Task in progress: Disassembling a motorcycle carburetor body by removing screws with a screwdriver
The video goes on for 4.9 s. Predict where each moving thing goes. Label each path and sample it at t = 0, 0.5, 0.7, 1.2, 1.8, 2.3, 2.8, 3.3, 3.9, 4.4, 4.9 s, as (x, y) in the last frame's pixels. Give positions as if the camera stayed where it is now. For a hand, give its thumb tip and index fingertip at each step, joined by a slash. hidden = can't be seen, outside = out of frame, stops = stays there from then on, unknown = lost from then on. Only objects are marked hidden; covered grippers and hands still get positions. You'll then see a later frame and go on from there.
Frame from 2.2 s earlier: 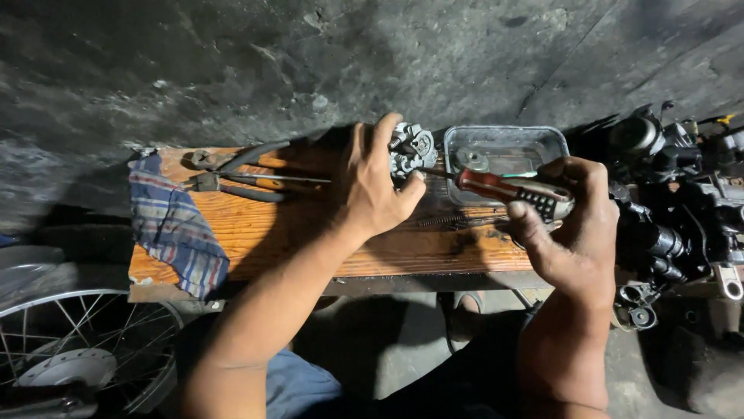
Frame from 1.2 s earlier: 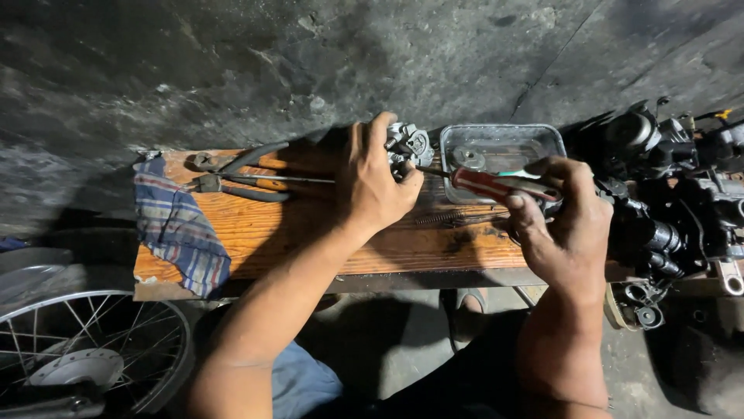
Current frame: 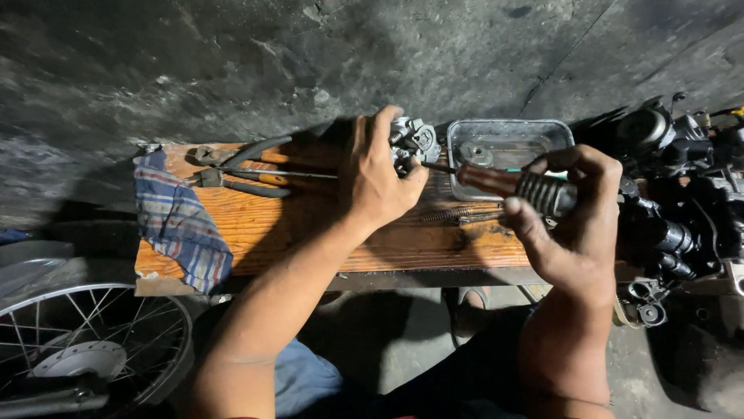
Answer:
screwdriver with American flag handle: (502, 183) (494, 184) (494, 181) (494, 180) (496, 183) (514, 178) (493, 181) (488, 178) (482, 190) stops
left hand: (411, 165)/(398, 117) (402, 163)/(395, 116) (401, 161)/(395, 115) (401, 163)/(395, 116) (402, 163)/(395, 114) (402, 165)/(394, 117) (422, 173)/(397, 118) stops
right hand: (511, 203)/(564, 160) (502, 211)/(552, 162) (520, 186)/(543, 167) (516, 182)/(555, 162) (510, 208)/(547, 170) (535, 200)/(588, 176) (506, 197)/(554, 174) (500, 196)/(547, 169) (492, 210)/(523, 185) (503, 198)/(532, 181) (499, 223)/(551, 169)

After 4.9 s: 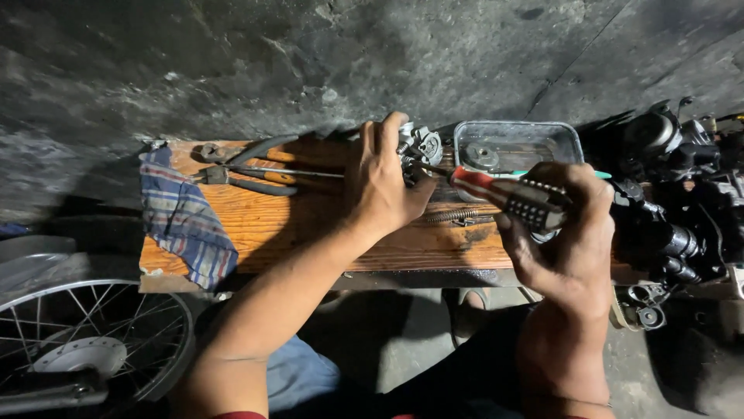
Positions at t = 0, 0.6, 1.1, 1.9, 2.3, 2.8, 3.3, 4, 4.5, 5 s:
right hand: (508, 224)/(562, 171) (505, 221)/(558, 171) (508, 214)/(562, 167) (526, 203)/(567, 167) (522, 192)/(562, 166) (520, 204)/(560, 170) (520, 205)/(568, 160) (513, 225)/(564, 171) stops

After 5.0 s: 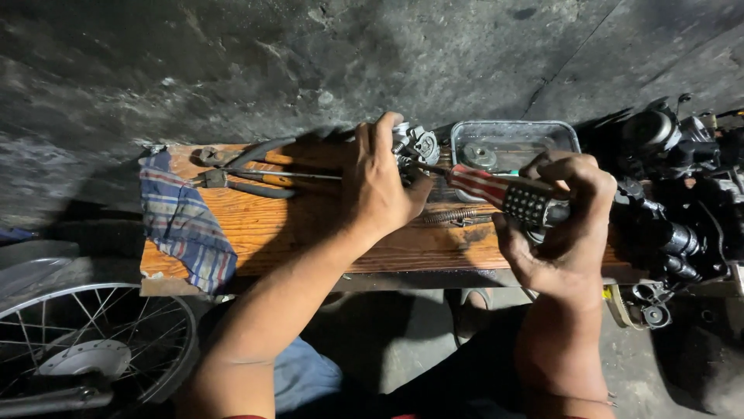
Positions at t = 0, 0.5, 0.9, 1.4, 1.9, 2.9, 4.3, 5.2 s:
right hand: (506, 220)/(556, 175) (519, 209)/(567, 167) (519, 209)/(571, 164) (521, 228)/(565, 178) (521, 213)/(564, 169) (521, 223)/(569, 175) (548, 193)/(554, 161) (517, 209)/(558, 158)

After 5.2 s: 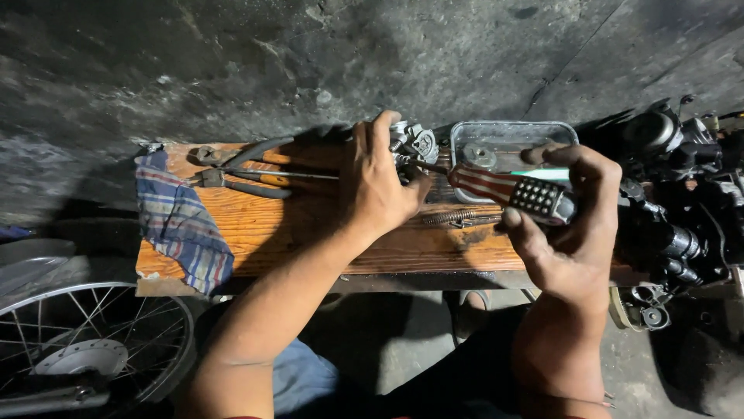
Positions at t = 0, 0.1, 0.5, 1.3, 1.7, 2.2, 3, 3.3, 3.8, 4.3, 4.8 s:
right hand: (517, 212)/(559, 160) (532, 192)/(556, 158) (511, 216)/(558, 157) (521, 207)/(564, 164) (524, 209)/(555, 173) (528, 235)/(563, 178) (522, 209)/(567, 168) (535, 191)/(558, 154) (521, 215)/(560, 178) (524, 208)/(561, 175) (512, 206)/(555, 173)

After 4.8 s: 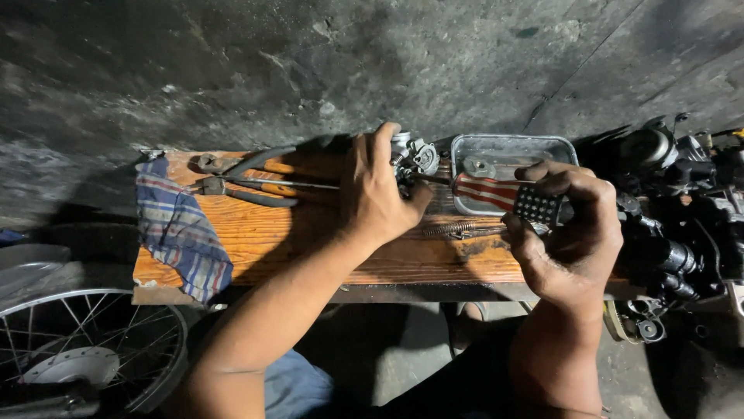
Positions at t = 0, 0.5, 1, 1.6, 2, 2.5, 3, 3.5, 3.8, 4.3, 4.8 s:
screwdriver with American flag handle: (495, 194) (495, 201) (499, 207) (497, 200) (496, 203) (499, 202) (516, 200) (553, 226) (550, 227) (553, 220) (560, 218)
right hand: (514, 221)/(555, 190) (510, 211)/(544, 191) (517, 234)/(549, 186) (526, 203)/(552, 186) (532, 207)/(554, 184) (529, 221)/(548, 179) (550, 206)/(575, 194) (592, 212)/(609, 204) (588, 212)/(603, 205) (584, 199)/(603, 198) (597, 204)/(620, 192)

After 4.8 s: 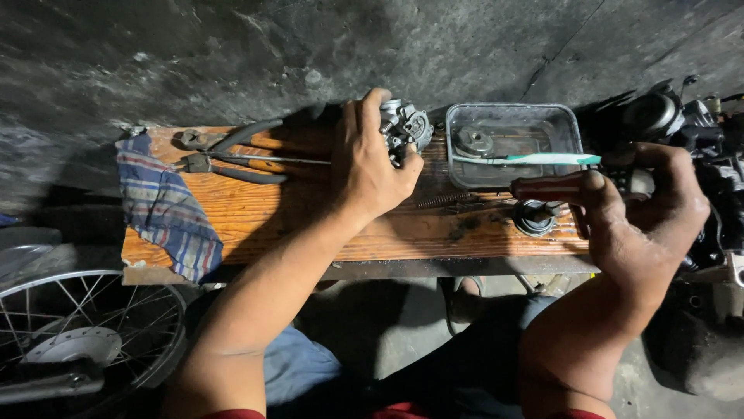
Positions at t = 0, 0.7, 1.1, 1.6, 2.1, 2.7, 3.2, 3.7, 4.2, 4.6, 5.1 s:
screwdriver with American flag handle: (558, 187) (540, 172) (506, 171) (501, 170) (489, 175) (488, 167) (485, 177) (488, 173) (494, 167) (495, 156) (502, 145)
right hand: (597, 171)/(622, 159) (584, 180)/(616, 157) (531, 188)/(568, 158) (518, 184)/(552, 157) (506, 206)/(527, 171) (503, 186)/(540, 155) (507, 206)/(524, 170) (503, 194)/(541, 161) (505, 180)/(555, 148) (519, 168)/(551, 135) (530, 145)/(556, 120)

